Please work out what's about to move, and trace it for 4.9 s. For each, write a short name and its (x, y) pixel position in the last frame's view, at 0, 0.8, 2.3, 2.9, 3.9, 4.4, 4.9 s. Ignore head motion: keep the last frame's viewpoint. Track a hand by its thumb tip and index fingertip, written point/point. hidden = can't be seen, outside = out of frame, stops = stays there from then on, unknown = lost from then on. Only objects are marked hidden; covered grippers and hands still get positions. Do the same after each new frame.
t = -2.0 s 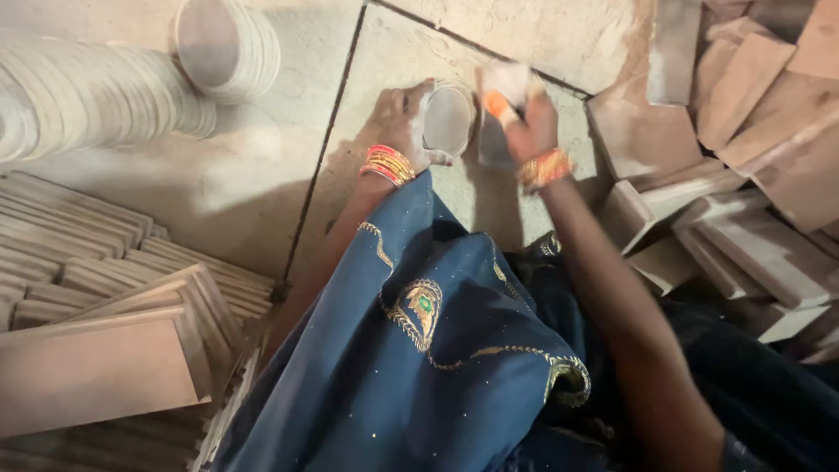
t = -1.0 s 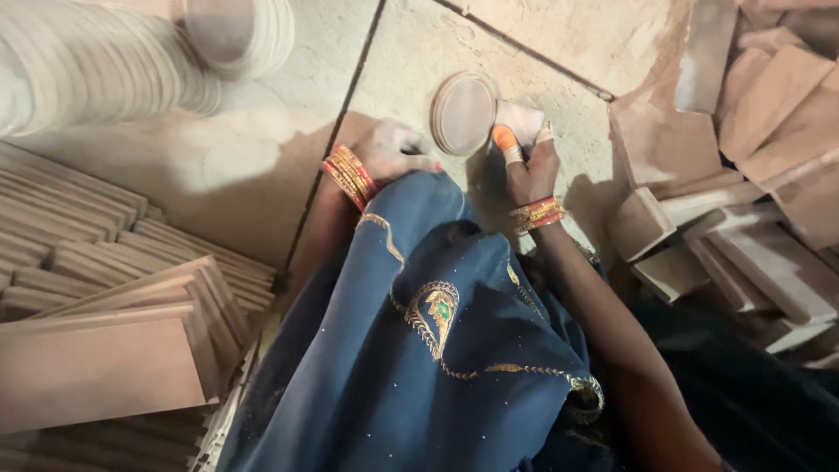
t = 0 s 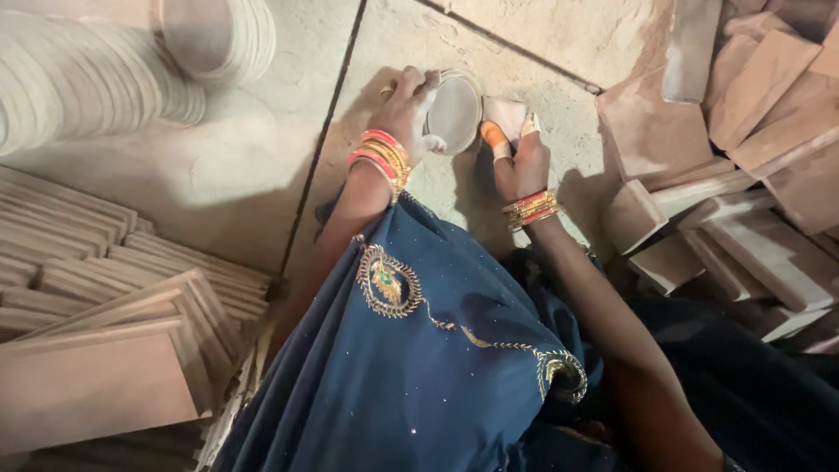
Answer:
small stack of round wooden discs: (452, 111) (446, 108) (454, 94) stops
folded gray sandpaper: (502, 128) (495, 145) (501, 116) (491, 139) (507, 124) (495, 95) (501, 102)
left hand: (443, 144)/(437, 69) (434, 150)/(427, 65) (468, 129)/(459, 127) (468, 147)/(469, 141) (445, 151)/(442, 68) (450, 144)/(440, 72) (454, 145)/(442, 65)
right hand: (489, 127)/(517, 120) (479, 146)/(495, 134) (544, 104)/(535, 79) (498, 149)/(497, 136) (492, 125)/(519, 113) (504, 105)/(513, 92) (505, 106)/(520, 104)

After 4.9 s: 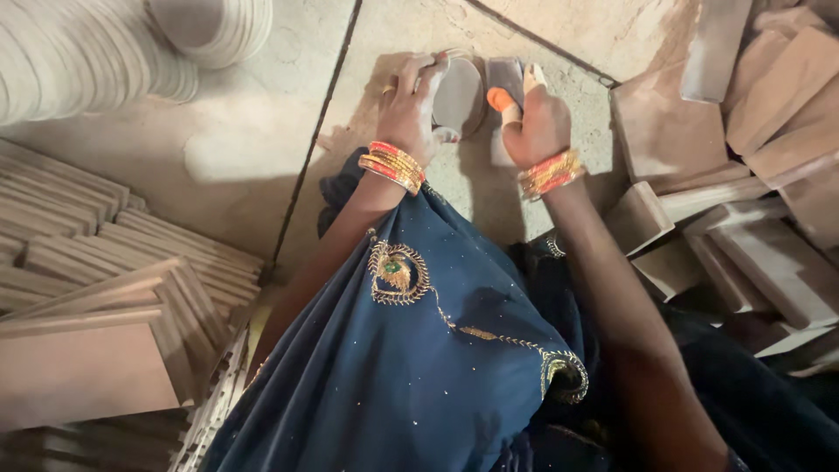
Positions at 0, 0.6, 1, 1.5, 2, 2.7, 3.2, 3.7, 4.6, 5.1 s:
folded gray sandpaper: (505, 97) (507, 123) (504, 79) (469, 30) (515, 79) (523, 80) (451, 34) (500, 144) (506, 110) (485, 102)
left hand: (453, 140)/(443, 57) (458, 137)/(443, 56) (460, 128)/(434, 47) (463, 131)/(432, 49) (467, 131)/(431, 44) (468, 132)/(445, 42) (470, 131)/(424, 39) (455, 140)/(477, 38) (467, 139)/(441, 44) (450, 132)/(435, 41)
right hand: (509, 101)/(524, 100) (498, 130)/(528, 109) (514, 88)/(527, 83) (511, 41)/(502, 29) (533, 82)/(541, 73) (542, 79)/(550, 68) (485, 33)/(462, 11) (504, 156)/(515, 156) (516, 117)/(524, 116) (497, 133)/(486, 112)

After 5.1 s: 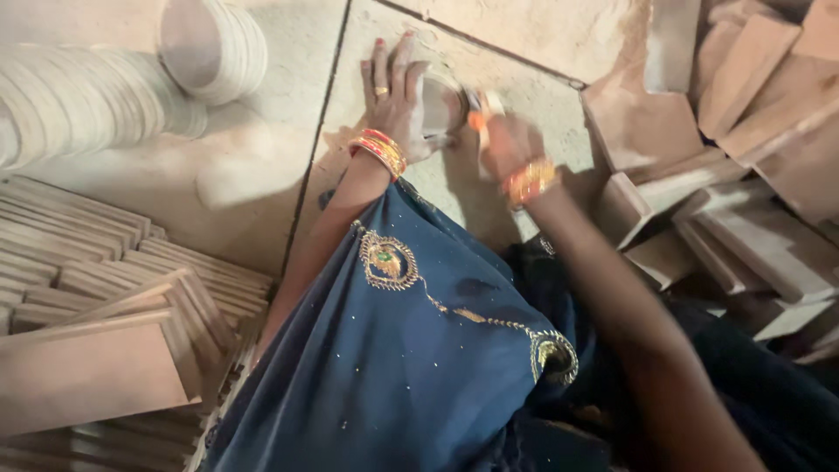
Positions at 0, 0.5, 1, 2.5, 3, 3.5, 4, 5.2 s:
small stack of round wooden discs: (438, 105) (444, 107) (449, 93) (457, 102) (458, 102) (452, 101) stops
folded gray sandpaper: (475, 110) (494, 117) (517, 125) (474, 69) (490, 77) (500, 126) (493, 135) (489, 129)
left hand: (444, 141)/(421, 59) (450, 144)/(429, 59) (465, 128)/(429, 56) (449, 141)/(437, 74) (452, 142)/(438, 73) (458, 140)/(428, 77) (457, 145)/(429, 72) (454, 144)/(426, 67)
right hand: (490, 138)/(477, 119) (503, 120)/(512, 122) (505, 120)/(531, 116) (523, 80)/(509, 72) (531, 87)/(518, 78) (500, 117)/(514, 117) (489, 135)/(508, 119) (488, 134)/(499, 115)

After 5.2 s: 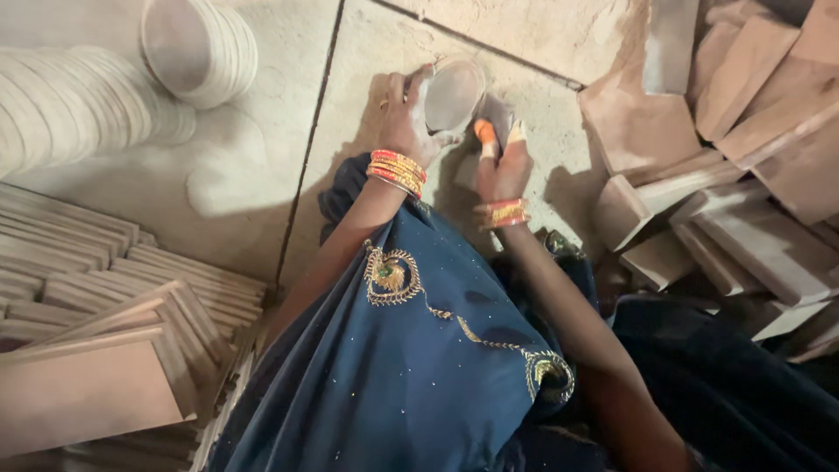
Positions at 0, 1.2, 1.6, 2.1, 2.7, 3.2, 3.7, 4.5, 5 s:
folded gray sandpaper: (492, 128) (492, 118) (500, 68) (490, 79) (470, 65) (503, 137) (498, 91) (474, 73) (530, 109)
left hand: (456, 144)/(427, 65) (456, 109)/(431, 46) (459, 125)/(424, 46) (442, 146)/(438, 70) (437, 145)/(441, 81) (437, 147)/(442, 73) (446, 150)/(444, 77) (426, 114)/(409, 50) (435, 119)/(408, 53)
right hand: (491, 133)/(501, 114) (483, 114)/(509, 105) (498, 68)/(510, 53) (504, 81)/(507, 72) (500, 73)/(501, 66) (493, 128)/(511, 117) (506, 90)/(517, 86) (497, 86)/(491, 81) (520, 110)/(535, 88)

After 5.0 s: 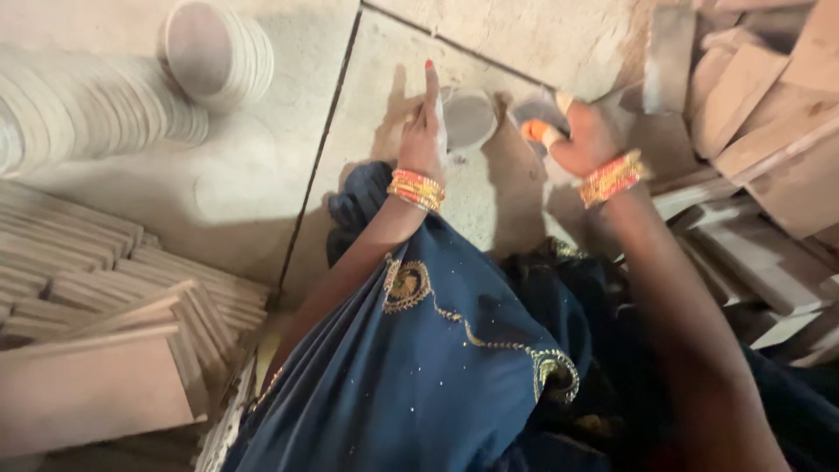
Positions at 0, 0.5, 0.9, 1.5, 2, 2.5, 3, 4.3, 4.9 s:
folded gray sandpaper: (540, 127) (481, 87) (485, 87) (477, 85) (531, 145) (519, 162) (516, 125) (483, 134) (514, 140)
left hand: (446, 134)/(424, 70) (463, 164)/(421, 80) (464, 161)/(427, 85) (460, 155)/(428, 92) (475, 158)/(424, 71) (467, 159)/(449, 88) (463, 155)/(446, 88) (451, 153)/(441, 88) (465, 160)/(443, 89)
right hand: (530, 128)/(545, 107) (507, 88)/(511, 77) (505, 84)/(508, 74) (504, 86)/(507, 73) (525, 134)/(542, 120) (505, 147)/(522, 135) (506, 106)/(527, 94) (494, 166)/(493, 152) (508, 128)/(527, 116)

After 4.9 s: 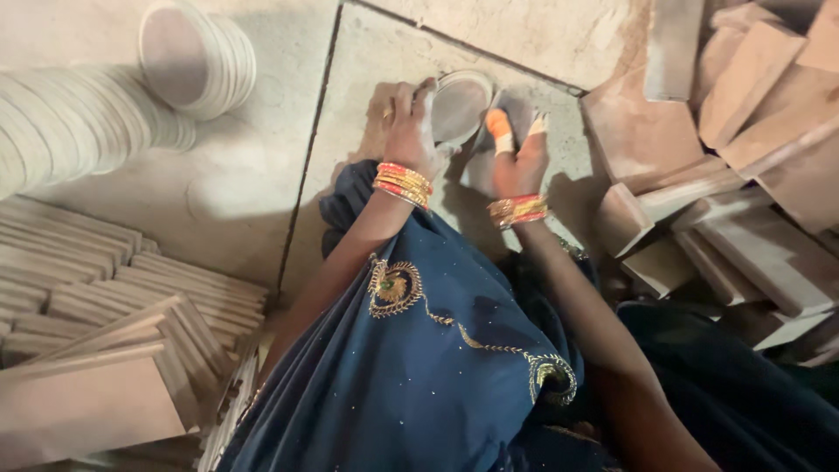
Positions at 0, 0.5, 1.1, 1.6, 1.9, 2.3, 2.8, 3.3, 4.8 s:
folded gray sandpaper: (506, 130) (507, 111) (512, 136) (488, 101) (480, 148) (511, 138) (509, 139) (514, 132) (509, 112)
left hand: (457, 152)/(431, 79) (458, 147)/(435, 78) (464, 143)/(439, 73) (455, 144)/(441, 76) (460, 137)/(438, 74) (462, 144)/(440, 76) (463, 144)/(439, 75) (460, 144)/(439, 75) (446, 136)/(424, 112)
right hand: (499, 118)/(519, 104) (502, 104)/(512, 97) (503, 119)/(536, 97) (517, 127)/(514, 120) (482, 175)/(492, 168) (500, 127)/(517, 110) (500, 122)/(514, 108) (505, 115)/(521, 108) (494, 104)/(496, 75)

